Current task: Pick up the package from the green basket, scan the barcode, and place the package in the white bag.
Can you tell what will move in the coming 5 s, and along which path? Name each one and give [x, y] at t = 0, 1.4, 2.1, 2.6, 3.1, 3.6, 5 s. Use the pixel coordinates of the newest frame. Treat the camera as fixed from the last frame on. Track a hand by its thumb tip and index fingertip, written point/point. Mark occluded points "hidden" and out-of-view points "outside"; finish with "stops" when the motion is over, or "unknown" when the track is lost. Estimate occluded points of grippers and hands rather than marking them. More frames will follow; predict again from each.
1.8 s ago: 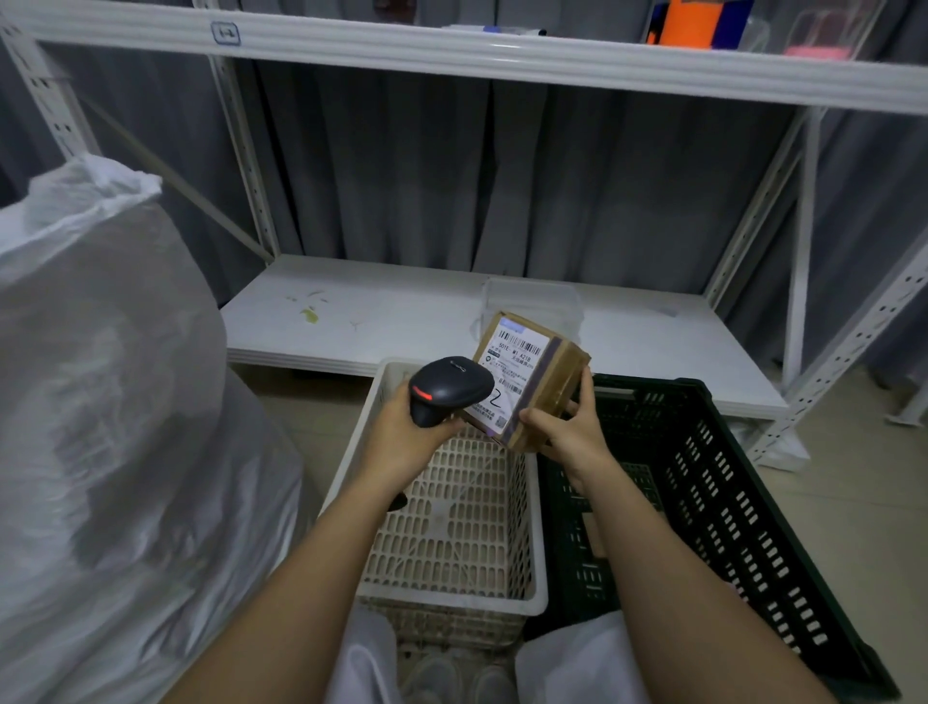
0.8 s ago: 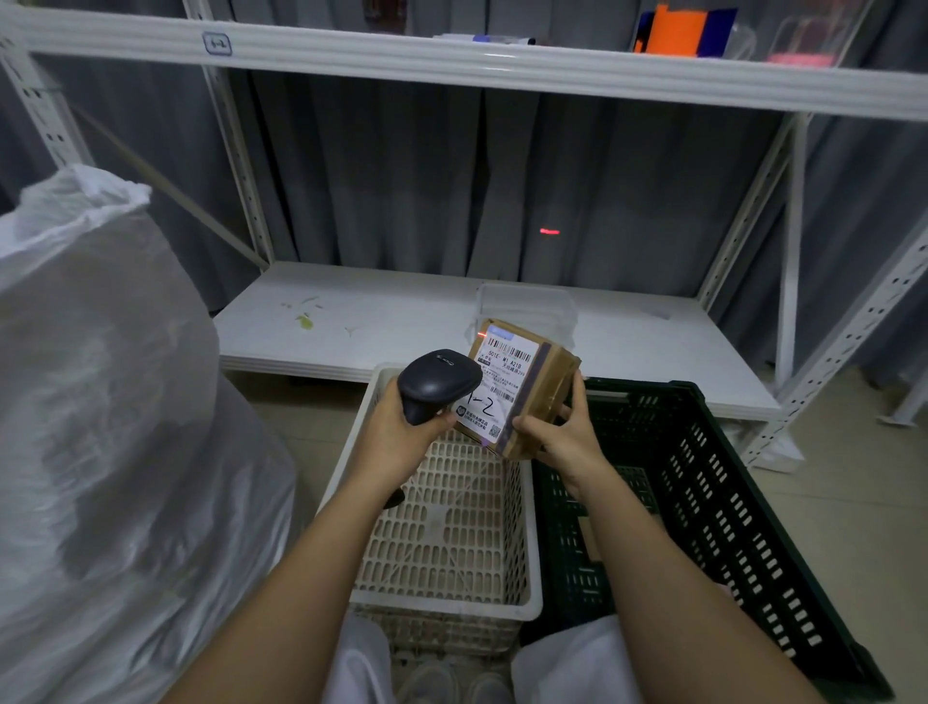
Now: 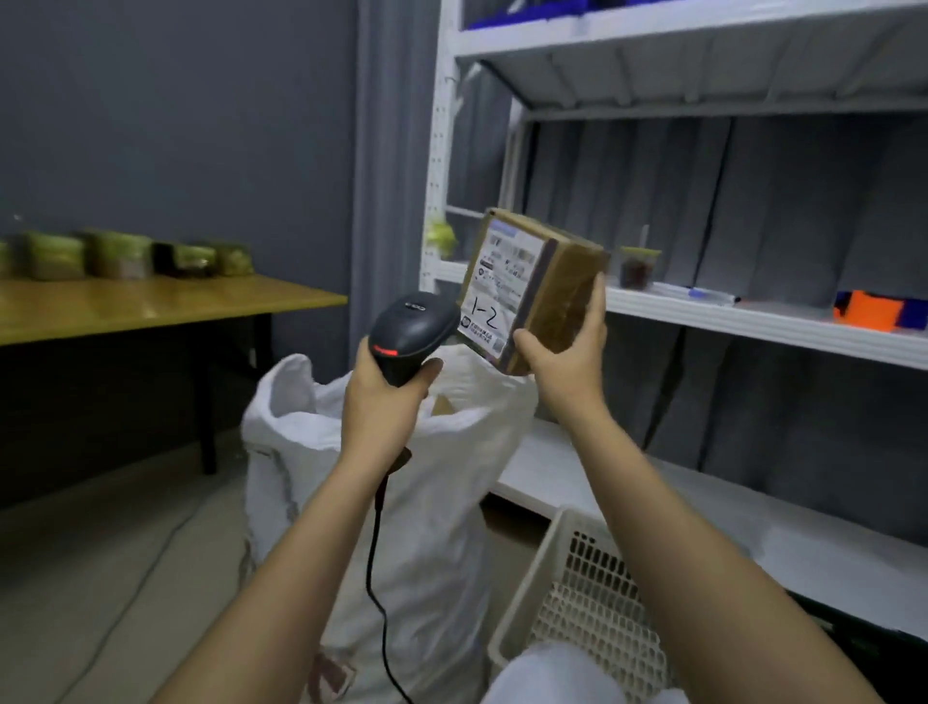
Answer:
black barcode scanner: [412, 332] [777, 575] [774, 635] [712, 513] [638, 499] [641, 494] [656, 529]
pink box: outside outside outside [799, 561] [714, 541] [694, 518] [732, 537]
left hand: [440, 362]/[413, 339] [783, 603]/[764, 562] [781, 660]/[765, 622] [734, 540]/[708, 510] [658, 525]/[629, 497] [662, 518]/[638, 493] [660, 560]/[650, 518]
right hand: [519, 330]/[599, 273] outside outside [827, 561]/[811, 583] [740, 556]/[742, 559] [699, 556]/[705, 562] [709, 574]/[747, 570]

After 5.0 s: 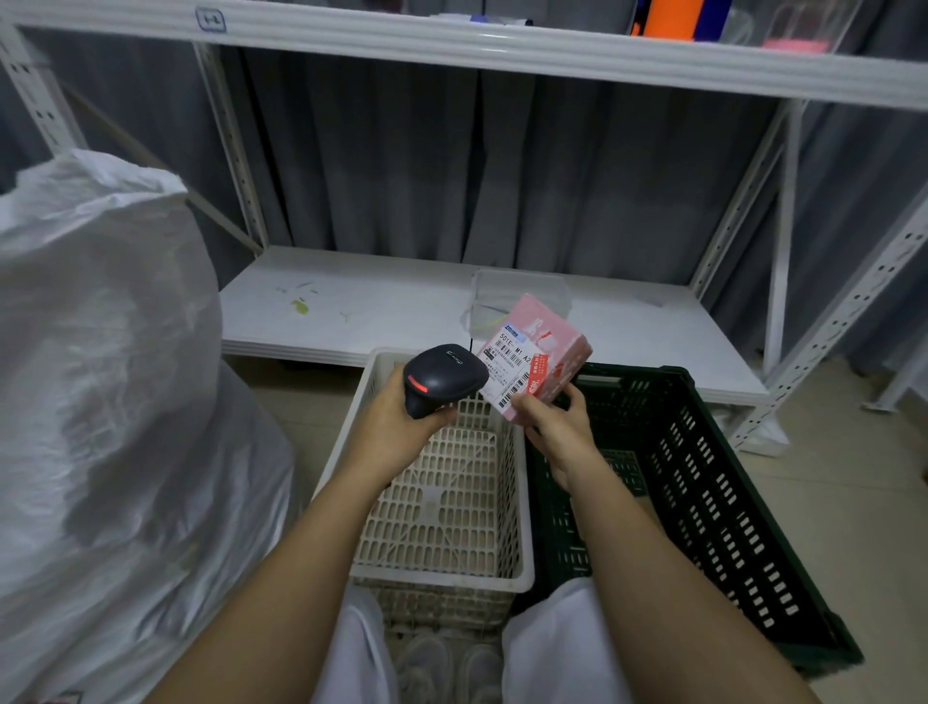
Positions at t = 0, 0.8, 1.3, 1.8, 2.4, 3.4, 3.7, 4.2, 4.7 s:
black barcode scanner: [444, 376] hidden outside [534, 338] [561, 406] [427, 348] [343, 348] [372, 354] [398, 379]
pink box: [531, 357] outside outside stops
flat cardboard box with small label: [611, 513] [611, 513] [611, 513] [611, 513] [619, 508] [535, 353] [455, 365] [488, 360] [486, 358]
right hand: [512, 403]/[552, 379] outside [90, 220]/[75, 172] [629, 466]/[629, 458] [580, 522]/[577, 483] [565, 384]/[610, 309] [499, 379]/[532, 339] [525, 391]/[553, 358] [527, 391]/[557, 360]

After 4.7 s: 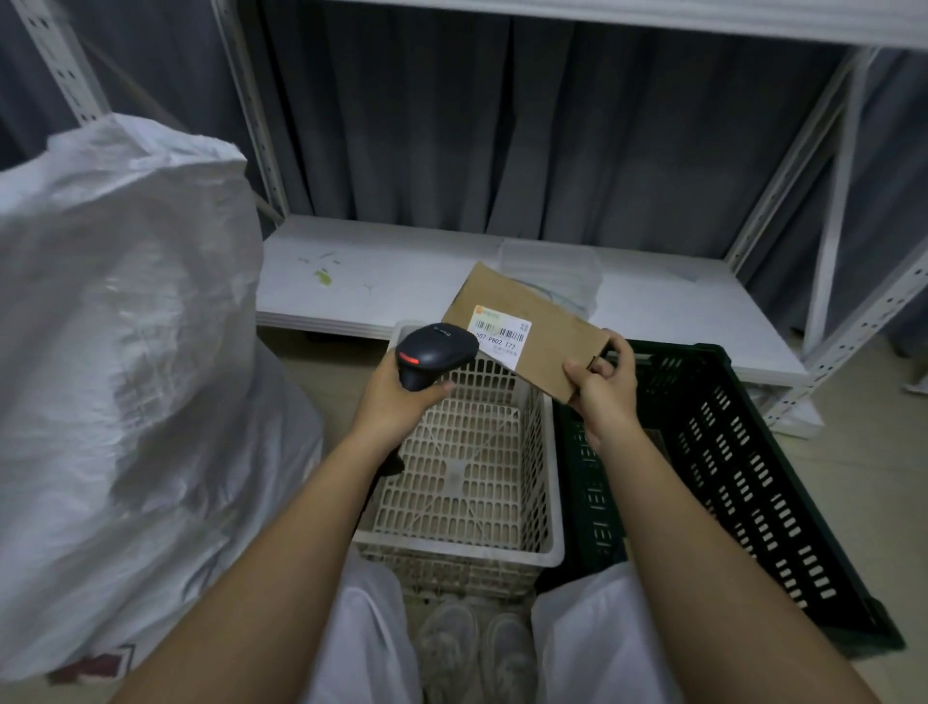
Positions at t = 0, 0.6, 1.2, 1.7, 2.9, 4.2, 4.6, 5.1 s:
black barcode scanner: [435, 353] [441, 359] [384, 271] hidden [612, 346] [541, 316] [456, 329] [433, 307]
flat cardboard box with small label: [523, 332] [523, 334] [512, 258] hidden hidden hidden hidden hidden
small cardboard box with large label: [648, 565] [648, 565] [648, 565] [648, 565] [648, 565] [632, 340] [543, 349] [513, 331]
left hand: [453, 382]/[430, 345] [461, 387]/[431, 347] [421, 310]/[374, 269] unknown
right hand: [566, 367]/[598, 335] [565, 365]/[598, 332] [557, 303]/[619, 258] outside [668, 471]/[675, 456] [652, 339]/[700, 324] [583, 338]/[582, 346] [530, 355]/[545, 344]

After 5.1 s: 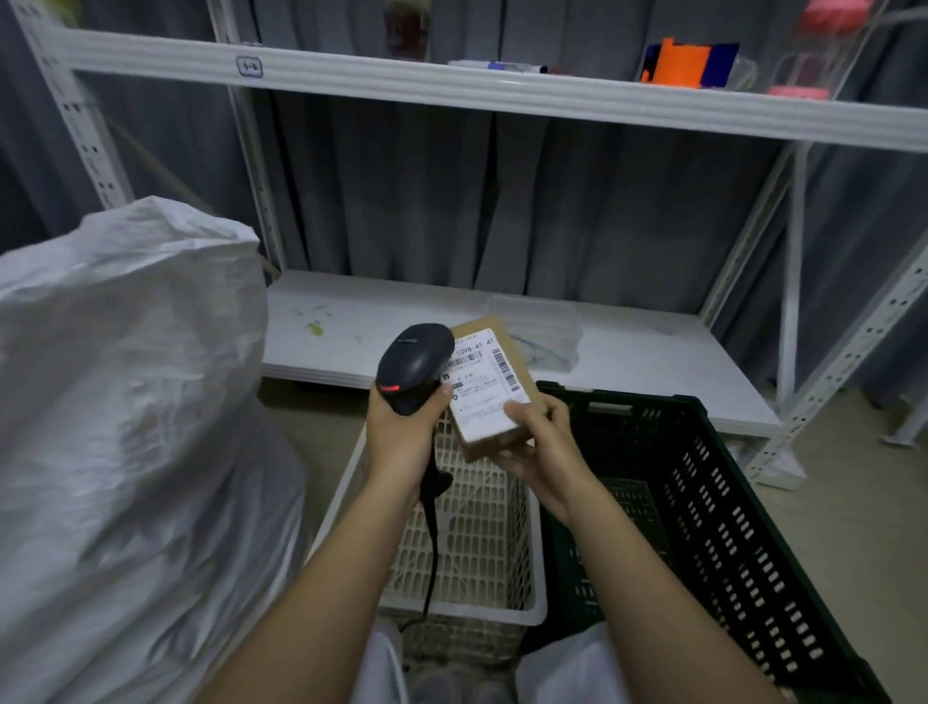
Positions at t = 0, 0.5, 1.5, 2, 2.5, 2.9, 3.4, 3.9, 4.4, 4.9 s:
black barcode scanner: [413, 363] [412, 384] [431, 399] [141, 248] hidden outside hidden hidden hidden outside
small cardboard box with large label: [489, 386] [525, 393] [518, 388] [316, 144] outside [69, 295] [69, 295] hidden hidden hidden
left hand: [451, 389]/[409, 366] [435, 415]/[405, 383] [445, 434]/[421, 393] [193, 302]/[105, 226] unknown
right hand: [505, 409]/[520, 398] [511, 425]/[555, 404] [504, 425]/[545, 401] [282, 212]/[384, 160] outside outside/[37, 205] outside outside outside outside

